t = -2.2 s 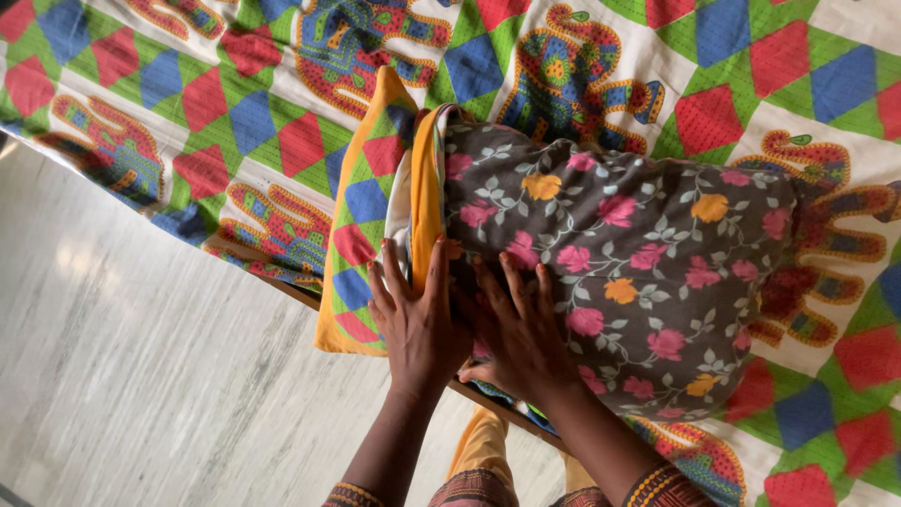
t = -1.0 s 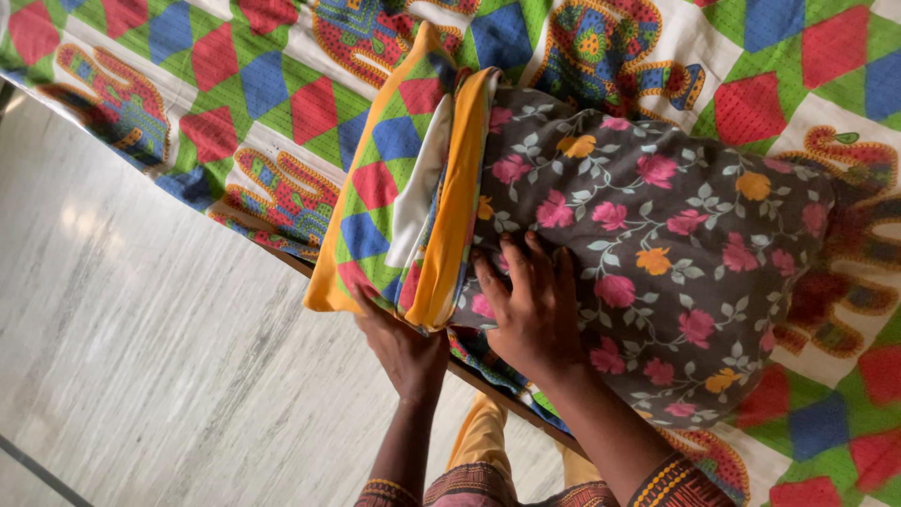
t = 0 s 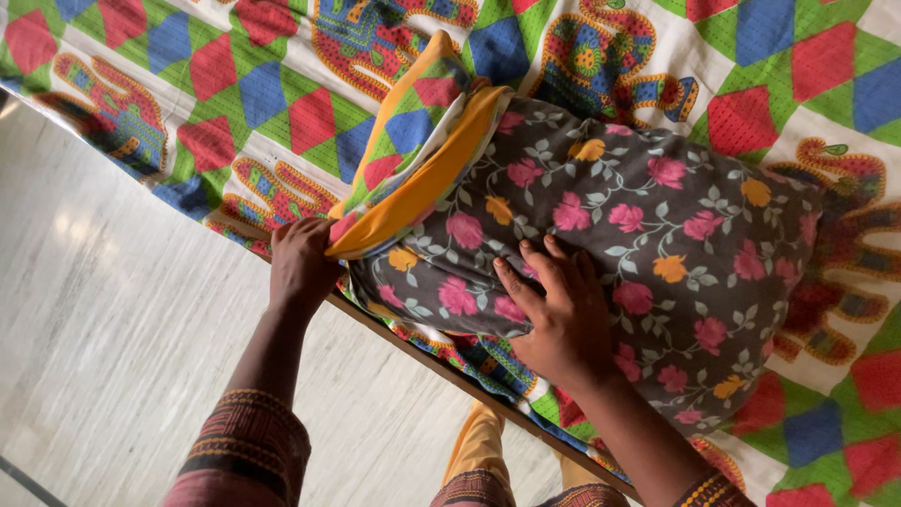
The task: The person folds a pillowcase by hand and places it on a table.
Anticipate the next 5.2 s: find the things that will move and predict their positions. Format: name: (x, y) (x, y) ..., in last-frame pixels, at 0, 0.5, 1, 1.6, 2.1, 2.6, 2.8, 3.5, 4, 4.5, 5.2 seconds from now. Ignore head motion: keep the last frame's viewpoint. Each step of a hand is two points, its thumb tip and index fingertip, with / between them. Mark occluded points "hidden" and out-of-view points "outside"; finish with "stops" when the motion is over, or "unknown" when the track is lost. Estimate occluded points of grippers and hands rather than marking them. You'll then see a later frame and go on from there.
colorful elephant-print pillowcase with yellow border: (418, 155) (426, 127) (377, 149) (388, 133) (395, 187) (319, 178) (301, 140) (349, 214) (496, 305) hidden hidden
left hand: (336, 252)/(342, 222) (426, 221)/(384, 124) (468, 159)/(465, 91) (500, 126)/(493, 101) (444, 97)/(428, 93) (262, 73)/(265, 88) (209, 52)/(214, 26) (451, 316)/(448, 214) (606, 481)/(504, 241) unknown
right hand: (512, 326)/(498, 261) (483, 282)/(507, 209) (510, 215)/(558, 109) (504, 253)/(563, 145) (504, 269)/(567, 169) (510, 268)/(575, 174) (514, 251)/(573, 171) (578, 271)/(574, 212) (747, 391)/(745, 181) unknown

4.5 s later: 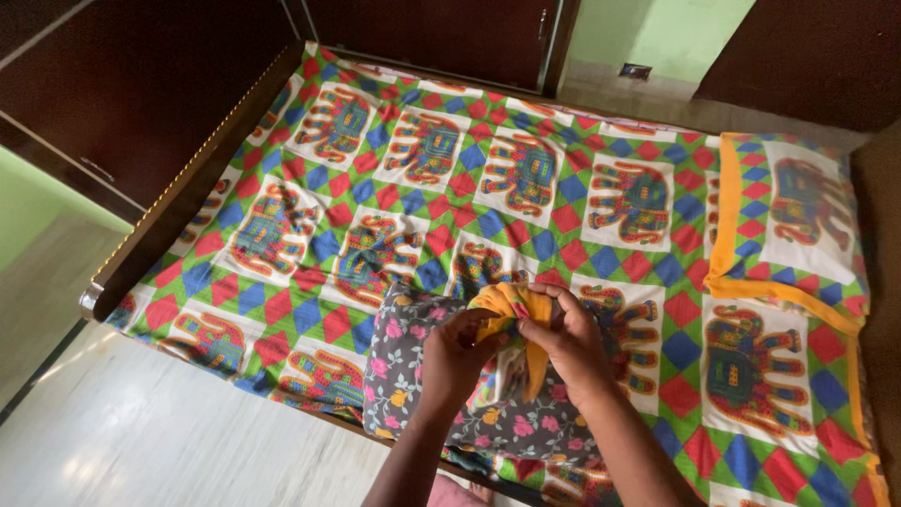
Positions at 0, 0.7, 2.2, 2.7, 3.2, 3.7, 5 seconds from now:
colorful elephant-print pillowcase with yellow border: (510, 331) (578, 377) (475, 371) (446, 375) (437, 373) (463, 418) (485, 482)
left hand: (502, 339)/(495, 322) (496, 336)/(476, 320) (246, 289)/(244, 295) (144, 278)/(143, 287) (129, 264)/(130, 270) (396, 290)/(389, 276) (487, 401)/(478, 366)
right hand: (521, 323)/(529, 289) (649, 335)/(669, 302) (675, 334)/(685, 323) (734, 357)/(726, 343) (738, 379)/(737, 366) (620, 374)/(624, 360) (545, 345)/(544, 333)

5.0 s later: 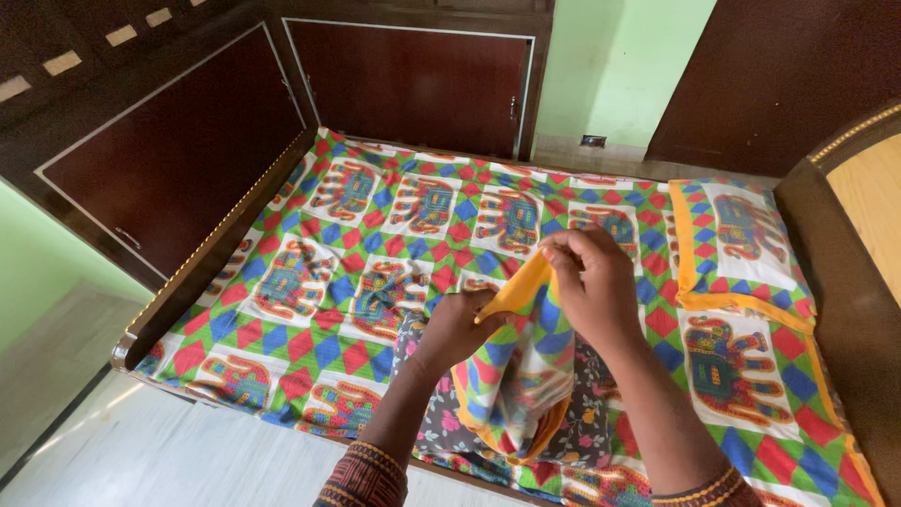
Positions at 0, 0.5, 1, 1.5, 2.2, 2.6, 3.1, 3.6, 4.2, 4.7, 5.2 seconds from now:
colorful elephant-print pillowcase with yellow border: (521, 363) (550, 334) (556, 288) (543, 278) (508, 324) (512, 312) (558, 317) (573, 309) (578, 301) (554, 305) (519, 340)
left hand: (515, 320)/(505, 301) (428, 324)/(423, 317) (373, 182)/(379, 180) (363, 169)/(365, 166) (491, 231)/(505, 205) (488, 300)/(481, 291) (422, 362)/(419, 363) (360, 377)/(361, 367) (363, 370)/(355, 365) (385, 361)/(373, 352) (512, 266)/(505, 236)
right hand: (551, 248)/(549, 244) (690, 193)/(688, 191) (837, 188)/(836, 187) (808, 191)/(802, 193) (495, 246)/(502, 217) (520, 206)/(531, 193) (646, 138)/(661, 138) (766, 128)/(769, 131) (789, 130)/(785, 132) (658, 150)/(668, 146) (512, 256)/(514, 247)

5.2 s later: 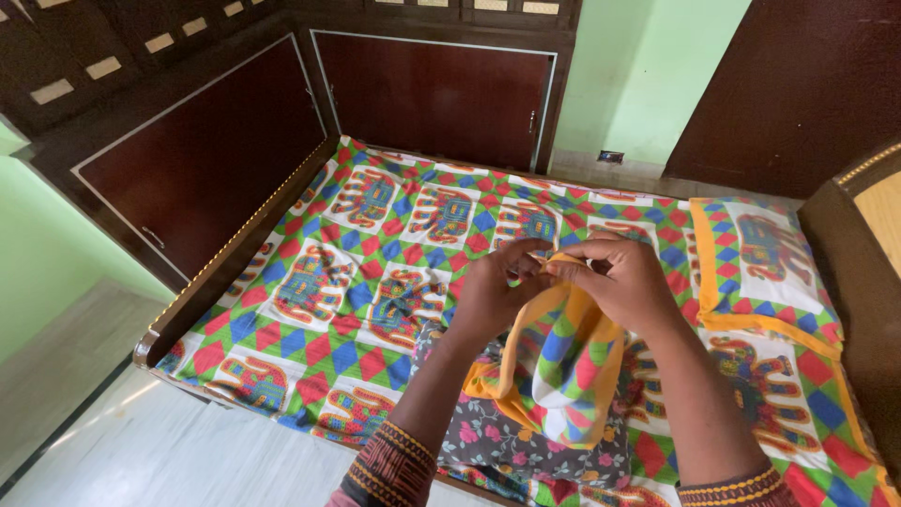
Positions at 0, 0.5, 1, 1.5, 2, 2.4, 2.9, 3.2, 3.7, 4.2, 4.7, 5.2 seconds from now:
colorful elephant-print pillowcase with yellow border: (560, 352) (536, 329) (513, 345) (534, 342) (495, 369) (518, 340) (507, 346) (523, 351) (534, 336) (535, 327) (512, 321) (518, 319)
left hand: (555, 278)/(547, 248) (407, 236)/(408, 232) (386, 256)/(384, 252) (397, 285)/(401, 271) (421, 317)/(422, 296) (405, 308)/(410, 286) (445, 293)/(432, 291) (411, 350)/(412, 332) (418, 283)/(420, 279) (413, 286)/(413, 257) (392, 283)/(403, 276) (395, 283)/(400, 274)
right hand: (556, 268)/(556, 259) (597, 314)/(636, 307) (662, 314)/(664, 301) (638, 305)/(639, 297) (614, 364)/(609, 346) (640, 320)/(639, 296) (632, 390)/(620, 343) (644, 343)/(647, 308) (639, 340)/(638, 303) (667, 304)/(657, 309) (632, 319)/(628, 291) (637, 305)/(636, 291)

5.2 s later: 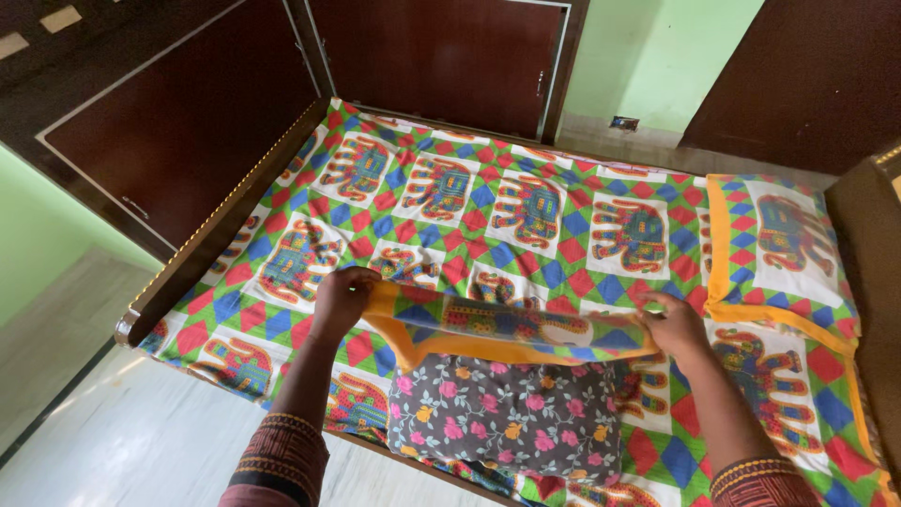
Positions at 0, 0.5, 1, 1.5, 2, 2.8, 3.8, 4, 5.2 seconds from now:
colorful elephant-print pillowcase with yellow border: (504, 327) (513, 333) (529, 287) (512, 359) (504, 401) (498, 382) (505, 372) stops
left hand: (366, 284)/(373, 274) (391, 276)/(379, 247) (411, 267)/(416, 254) (402, 383)/(405, 384) (388, 443)/(393, 442) (397, 402)/(395, 396) (417, 334)/(414, 338) (423, 350)/(412, 344) (414, 378)/(407, 354)
right hand: (638, 313)/(639, 296) (653, 317)/(652, 302) (656, 288)/(656, 270) (634, 390)/(629, 387) (617, 477)/(616, 465) (607, 423)/(614, 415) (590, 351)/(600, 353) (587, 345)/(594, 347) (581, 392)/(604, 382)

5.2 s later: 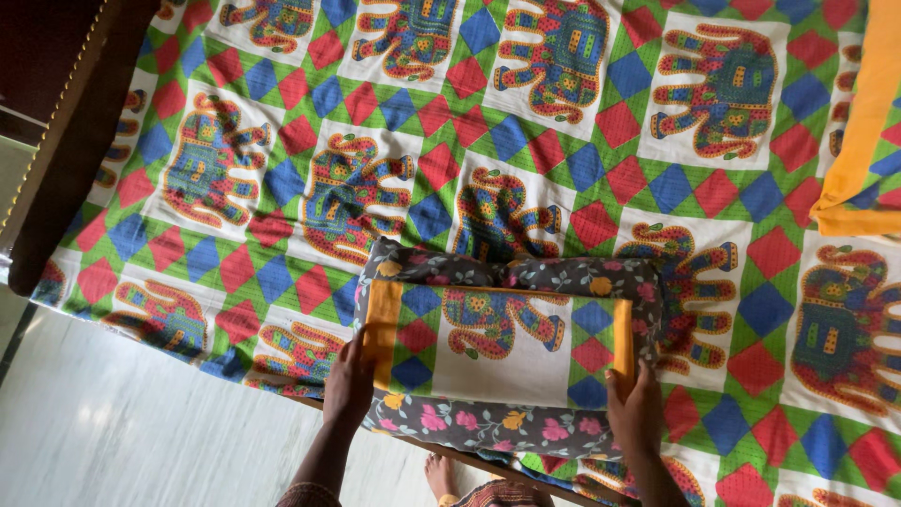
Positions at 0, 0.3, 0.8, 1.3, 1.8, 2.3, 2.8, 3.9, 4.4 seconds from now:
colorful elephant-print pillowcase with yellow border: (496, 345) (502, 347) (498, 352) (453, 355) (448, 356) (444, 350) (447, 352) outside outside
left hand: (372, 361)/(360, 326) (384, 366)/(368, 343) (400, 377)/(385, 358) (464, 356)/(464, 345) (417, 360)/(406, 329) (420, 372)/(368, 337) (410, 377)/(403, 356) outside/(123, 447) outside
right hand: (608, 369)/(643, 354) (611, 375)/(621, 379) (587, 370)/(597, 355) (449, 411)/(455, 388) (507, 372)/(517, 341) (489, 372)/(523, 338) (498, 366)/(497, 356) outside/(416, 447) outside

